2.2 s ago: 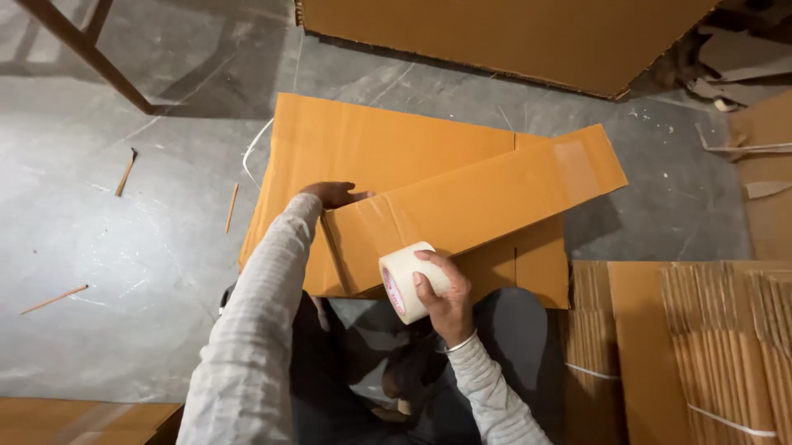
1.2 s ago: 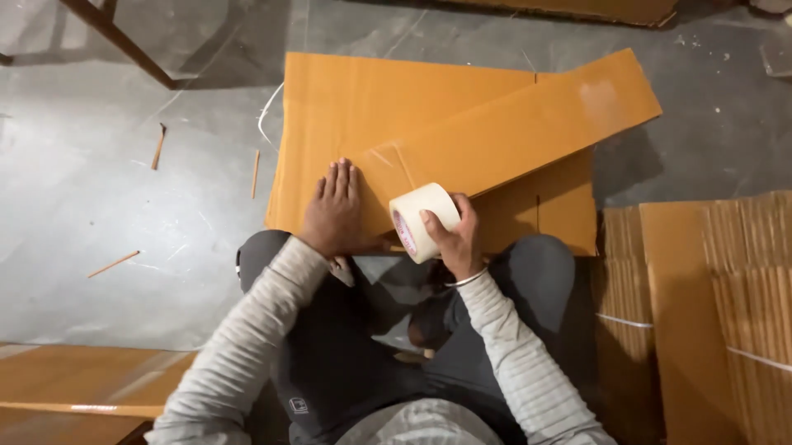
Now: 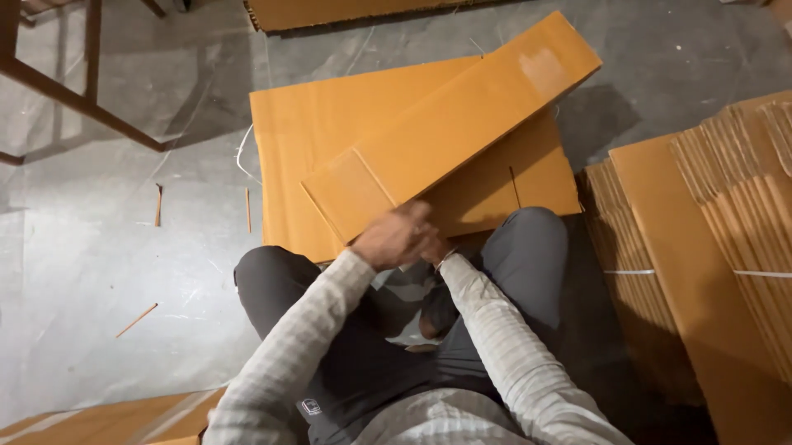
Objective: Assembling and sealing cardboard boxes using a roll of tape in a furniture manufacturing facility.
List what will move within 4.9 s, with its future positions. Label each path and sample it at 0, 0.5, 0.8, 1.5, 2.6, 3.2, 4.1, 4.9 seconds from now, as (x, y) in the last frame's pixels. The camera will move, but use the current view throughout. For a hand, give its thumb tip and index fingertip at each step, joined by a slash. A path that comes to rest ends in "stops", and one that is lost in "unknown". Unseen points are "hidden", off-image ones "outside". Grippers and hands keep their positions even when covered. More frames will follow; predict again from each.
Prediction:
roll of clear tape: (410, 256) (415, 268) (441, 255) (408, 222) (394, 236) (393, 238) (408, 270) (408, 254)
long narrow cardboard box: (452, 133) (448, 134) (450, 130) (466, 121) (450, 114) (447, 114) (440, 127) outside
left hand: (430, 236)/(420, 219) (428, 234)/(432, 233) (415, 226)/(410, 228) (393, 142)/(366, 105) (362, 109)/(343, 110) (359, 111)/(340, 111) (387, 218)/(367, 134) unknown
right hand: (402, 243)/(403, 234) (414, 245)/(414, 241) (414, 262)/(419, 263) (423, 217)/(427, 200) (381, 261)/(367, 249) (377, 262)/(369, 252) (384, 283)/(381, 279) (388, 259)/(385, 251)

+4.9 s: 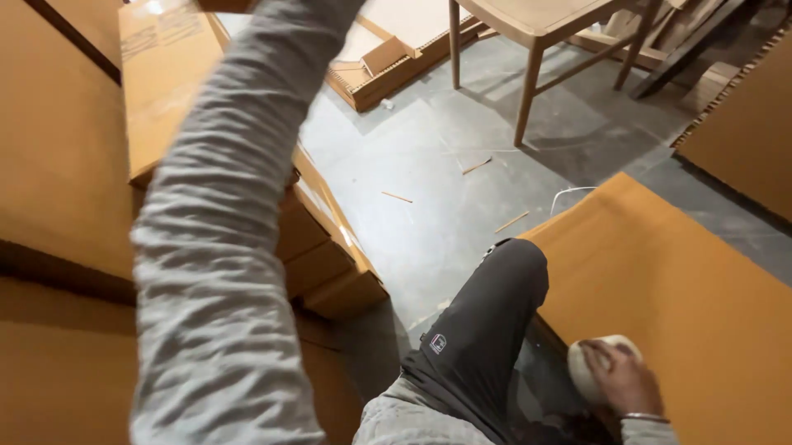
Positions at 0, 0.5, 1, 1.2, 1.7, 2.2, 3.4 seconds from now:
roll of clear tape: (603, 367) (610, 366) (622, 364) (619, 366) (628, 354) (736, 410) outside
long narrow cardboard box: (428, 202) (88, 80) (123, 76) (141, 85) stops
long narrow cardboard box: (668, 297) (668, 297) (668, 297) (668, 297) (668, 297) (666, 303) (706, 275)
right hand: (584, 349)/(585, 343) (595, 342)/(597, 341) (605, 340)/(606, 339) (606, 341)/(608, 339) (622, 346)/(616, 336) (751, 394)/(742, 386) outside

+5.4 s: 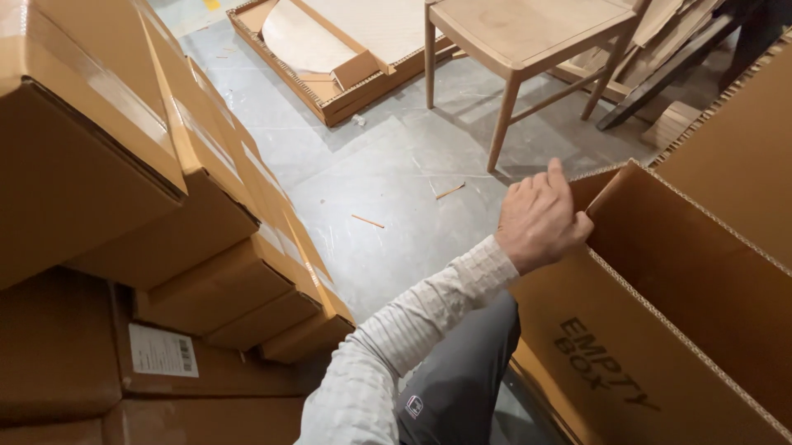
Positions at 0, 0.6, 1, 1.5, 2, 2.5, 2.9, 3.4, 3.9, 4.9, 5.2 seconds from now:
long narrow cardboard box: (656, 321) (712, 404) (757, 420) (750, 367) outside (745, 367) (711, 351) (754, 362) (741, 364) (723, 380) (730, 379)
left hand: (578, 212)/(551, 164) (564, 259)/(567, 249) (562, 284)/(568, 281) outside outside outside outside outside outside (730, 438)/(782, 433) (681, 411)/(702, 415)

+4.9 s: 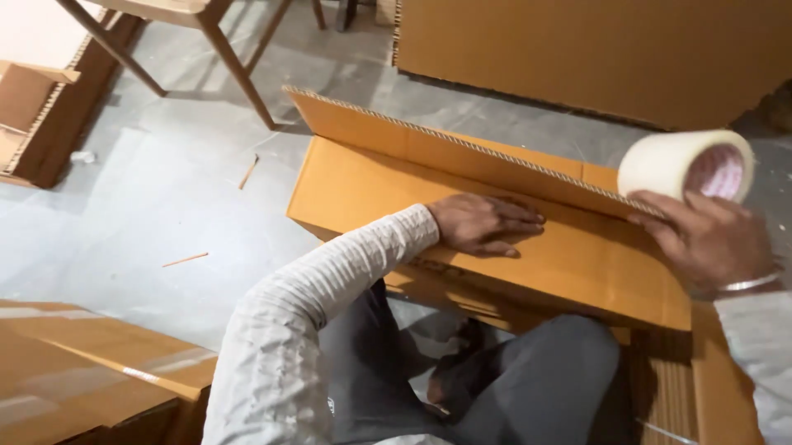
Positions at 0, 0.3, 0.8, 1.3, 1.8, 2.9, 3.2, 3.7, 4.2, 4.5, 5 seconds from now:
roll of clear tape: (684, 172) (674, 232) (686, 220) (303, 89) (587, 80) (686, 284) (685, 279) (688, 275) (650, 363) (637, 360) (640, 356)
long narrow cardboard box: (483, 222) (482, 222) (472, 223) (486, 237) (451, 213) (501, 230) (501, 230) (501, 230) (471, 224) (462, 227) (464, 222)
left hand: (514, 254)/(541, 225) (479, 260)/(494, 250) (465, 283)/(497, 198) (479, 256)/(503, 209) (462, 256)/(504, 202) (619, 228)/(609, 203) (726, 231)/(711, 233) (694, 203)/(674, 208) (651, 194)/(618, 181) (639, 208)/(612, 177) (641, 215)/(598, 208)
right hand: (640, 228)/(638, 200) (611, 275)/(608, 240) (631, 243)/(635, 224) (314, 112)/(305, 79) (645, 86)/(654, 70) (741, 294)/(716, 275) (762, 267)/(752, 238) (713, 313)/(781, 266) (680, 380)/(715, 342) (667, 373)/(702, 336) (671, 357)/(691, 332)

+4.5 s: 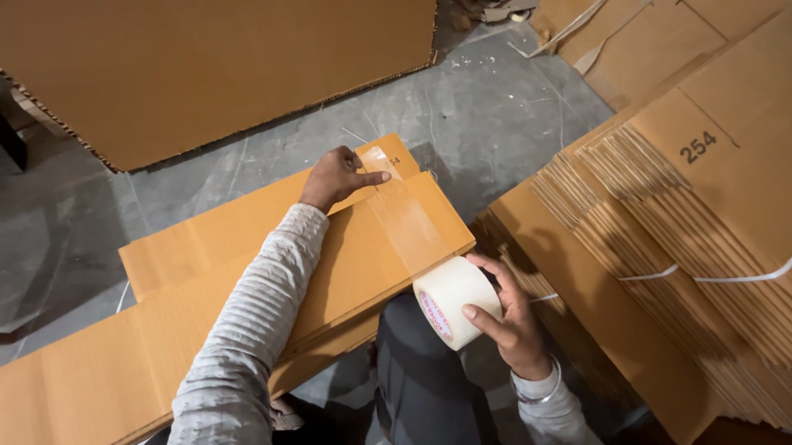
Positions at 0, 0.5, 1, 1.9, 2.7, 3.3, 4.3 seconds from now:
roll of clear tape: (457, 300) (451, 301) (449, 302) (432, 294) (432, 307) (456, 303) (422, 275)
long narrow cardboard box: (235, 328) (239, 317) (249, 309) (252, 311) (257, 284) (258, 286) (251, 298)
left hand: (385, 180)/(354, 165) (390, 184)/(367, 192) (401, 186)/(405, 183) (435, 250)/(424, 196) (447, 270)/(438, 268) (439, 264)/(445, 248) (419, 172)/(401, 180)
right hand: (466, 307)/(470, 257) (466, 288)/(468, 255) (453, 285)/(463, 258) (433, 282)/(447, 260) (441, 280)/(435, 271) (465, 296)/(463, 277) (437, 273)/(444, 254)

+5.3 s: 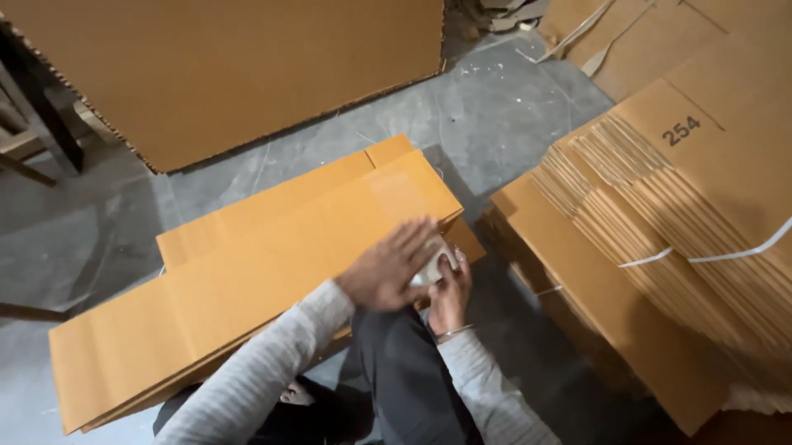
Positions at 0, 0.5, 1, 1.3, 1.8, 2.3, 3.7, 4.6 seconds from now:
roll of clear tape: (432, 262) (422, 205) (342, 303) (287, 343) (281, 338) (266, 341) (296, 353) (302, 402)
long narrow cardboard box: (260, 284) (258, 266) (301, 222) (301, 222) (301, 222) (307, 216) (300, 223) (313, 213)
left hand: (431, 290)/(432, 234) (144, 333)/(73, 335) (271, 313)/(229, 290) (258, 295)/(255, 292) (188, 210)/(169, 210) (203, 234)/(195, 237) (304, 337)/(306, 313) (295, 308)/(287, 315)
right hand: (442, 260)/(449, 246) (439, 196)/(440, 179) (359, 311)/(341, 264) (283, 364)/(289, 277) (264, 358)/(256, 310) (278, 343)/(268, 320) (298, 329)/(304, 312) (292, 391)/(298, 390)

